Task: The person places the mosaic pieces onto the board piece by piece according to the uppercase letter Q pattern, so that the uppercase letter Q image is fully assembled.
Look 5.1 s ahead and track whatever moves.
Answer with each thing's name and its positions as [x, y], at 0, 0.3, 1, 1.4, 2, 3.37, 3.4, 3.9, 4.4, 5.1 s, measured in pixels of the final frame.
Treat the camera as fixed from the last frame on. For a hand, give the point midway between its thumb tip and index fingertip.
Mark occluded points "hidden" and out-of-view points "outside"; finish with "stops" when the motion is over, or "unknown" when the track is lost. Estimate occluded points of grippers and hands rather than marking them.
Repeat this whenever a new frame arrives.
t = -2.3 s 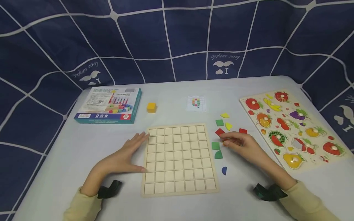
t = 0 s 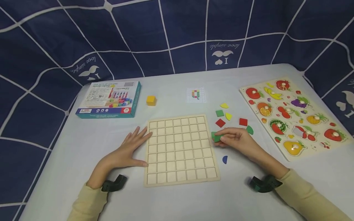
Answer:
green quarter-circle tile: [217, 139] [204, 145] [189, 152] stops
green square tile: [213, 134] [213, 134] [213, 134] [213, 134] [213, 134] [215, 135] [215, 135] [206, 133] [187, 141] [187, 145]
right hand: [216, 139] [201, 146] [186, 154] [186, 154] [186, 153] [214, 136] [214, 136] [206, 132] [187, 139] [197, 135]

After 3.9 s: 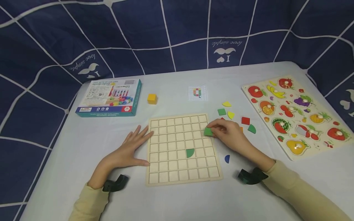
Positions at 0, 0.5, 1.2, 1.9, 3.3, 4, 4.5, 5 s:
green square tile: [209, 132] [190, 141] [190, 145] stops
orange square tile: [229, 131] [229, 131] [229, 131] [229, 130] [188, 131] [172, 146] stops
right hand: [208, 131] [189, 139] [199, 134] [231, 129] [186, 130] [169, 143] [174, 138] [225, 125]

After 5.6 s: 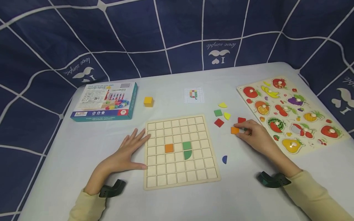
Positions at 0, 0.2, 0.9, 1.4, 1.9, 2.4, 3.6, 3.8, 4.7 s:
orange square tile: [235, 130] [234, 131] [202, 128] [170, 135] [168, 140] stops
red square tile: [219, 123] [219, 123] [219, 123] [219, 123] [219, 123] hidden [220, 124] [221, 125] [179, 150]
right hand: [236, 131] [236, 132] [202, 126] [168, 133] [166, 138] [190, 120] [219, 125] [220, 124] [180, 150]

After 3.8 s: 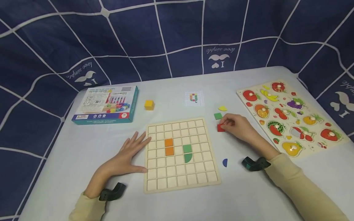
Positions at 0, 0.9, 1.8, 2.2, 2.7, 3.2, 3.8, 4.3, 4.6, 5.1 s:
red square tile: [221, 128] [179, 153] [180, 159] stops
red square tile: [241, 124] [241, 124] [241, 124] [242, 124] [236, 127] [235, 127] [219, 121] [179, 131] [176, 132] [176, 133]
right hand: [220, 126] [180, 152] [198, 134] [236, 122] [237, 123] [235, 126] [216, 122] [175, 132] stops

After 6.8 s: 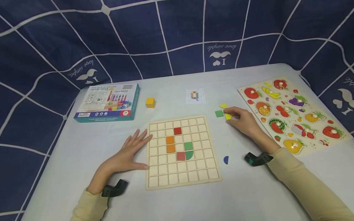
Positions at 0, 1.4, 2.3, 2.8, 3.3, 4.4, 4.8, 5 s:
yellow quarter-circle tile: [228, 117] [207, 112] [171, 129] [169, 131] stops
right hand: [226, 116] [205, 112] [167, 130] [165, 133] [167, 131] [177, 156] [182, 133] [195, 113]

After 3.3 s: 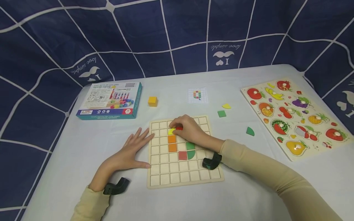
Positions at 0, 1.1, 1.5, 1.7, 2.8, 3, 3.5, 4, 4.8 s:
right hand: [169, 131] [179, 155] [185, 133] [198, 113] [222, 114] [222, 115] [221, 117] [221, 115] [217, 113]

